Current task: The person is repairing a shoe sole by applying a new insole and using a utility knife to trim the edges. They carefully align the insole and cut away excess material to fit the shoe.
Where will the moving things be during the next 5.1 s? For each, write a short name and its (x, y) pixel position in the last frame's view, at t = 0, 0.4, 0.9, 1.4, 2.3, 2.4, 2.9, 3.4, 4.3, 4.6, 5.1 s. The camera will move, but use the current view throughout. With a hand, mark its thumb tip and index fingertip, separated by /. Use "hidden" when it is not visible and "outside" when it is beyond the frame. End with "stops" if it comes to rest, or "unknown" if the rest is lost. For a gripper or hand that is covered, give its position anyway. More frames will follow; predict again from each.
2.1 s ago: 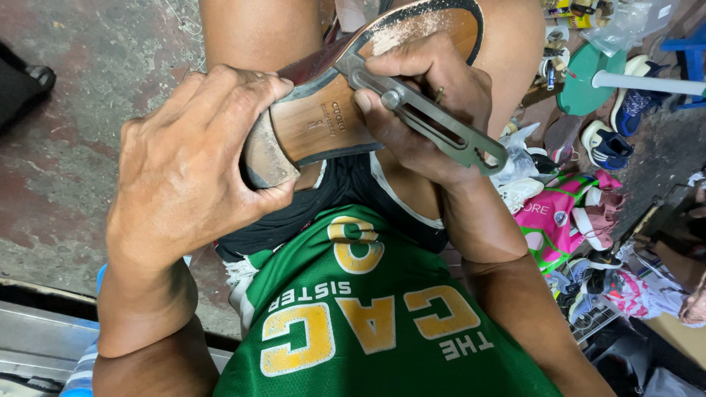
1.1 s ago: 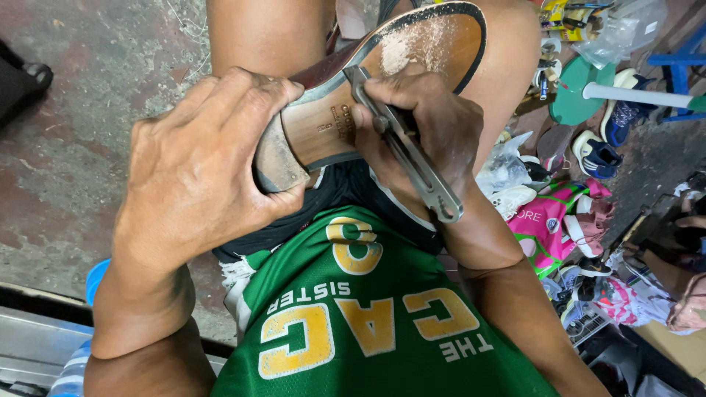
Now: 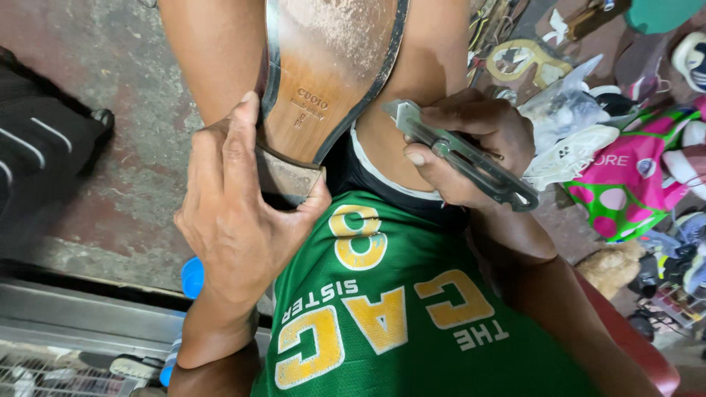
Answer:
brown leather shoe: (322, 75) (327, 81) (340, 85) (342, 101) (321, 114) (306, 112) (272, 85) (263, 88) stops
metal utility knife: (461, 154) (449, 151) (436, 148) (455, 89) (619, 115) (634, 164) (378, 137) (343, 115) (334, 111) stops
left hand: (316, 176)/(246, 100) (324, 174)/(263, 104) (335, 181)/(273, 106) (343, 192)/(314, 120) (301, 141)/(352, 45) (300, 161)/(325, 24) (291, 135)/(229, 19) (295, 128)/(220, 22) (295, 126)/(227, 27) stops
right hand: (410, 153)/(431, 116) (394, 145)/(421, 114) (388, 141)/(381, 128) (419, 92)/(433, 50) (598, 102)/(608, 70) (618, 122)/(653, 85) (321, 118)/(342, 80) (306, 111)/(312, 70) (295, 97)/(298, 53) stops

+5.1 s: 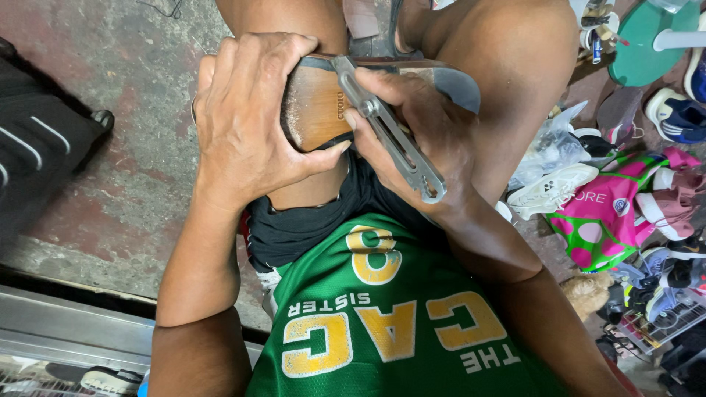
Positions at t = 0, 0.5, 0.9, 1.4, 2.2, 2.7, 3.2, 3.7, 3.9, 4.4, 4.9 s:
metal utility knife: (388, 129) (389, 127) (419, 126) (415, 130) (418, 131) (397, 128) (391, 127) (389, 129) (390, 129) (390, 129) (401, 127)
left hand: (340, 142)/(305, 48) (337, 142)/(305, 49) (324, 117)/(307, 57) (307, 100)/(302, 96) (314, 105)/(313, 99) (342, 157)/(295, 49) (339, 152)/(294, 53) stops
right hand: (350, 112)/(366, 76) (350, 110)/(366, 71) (371, 125)/(390, 87) (374, 136)/(387, 100) (373, 138)/(384, 97) (359, 124)/(375, 84) (354, 125)/(368, 84) (350, 120)/(366, 80) (347, 117)/(362, 79) (347, 119)/(364, 78) (359, 117)/(382, 80)

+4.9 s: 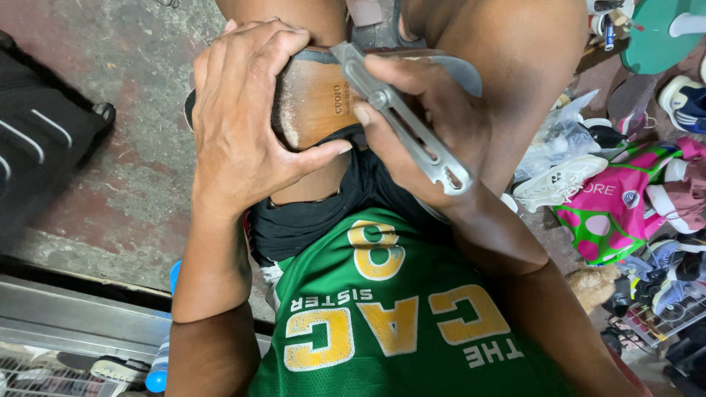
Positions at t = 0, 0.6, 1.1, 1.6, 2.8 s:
brown leather shoe: (322, 97) (334, 91) (329, 103) (336, 118) (322, 95)
metal utility knife: (402, 118) (561, 90) hidden hidden hidden
left hand: (341, 143)/(293, 43) (328, 142)/(295, 32) (329, 148)/(290, 45) (327, 156)/(297, 64) (338, 146)/(292, 35)
right hand: (358, 109)/(381, 69) (552, 96)/(565, 48) (617, 80)/(599, 70) unknown

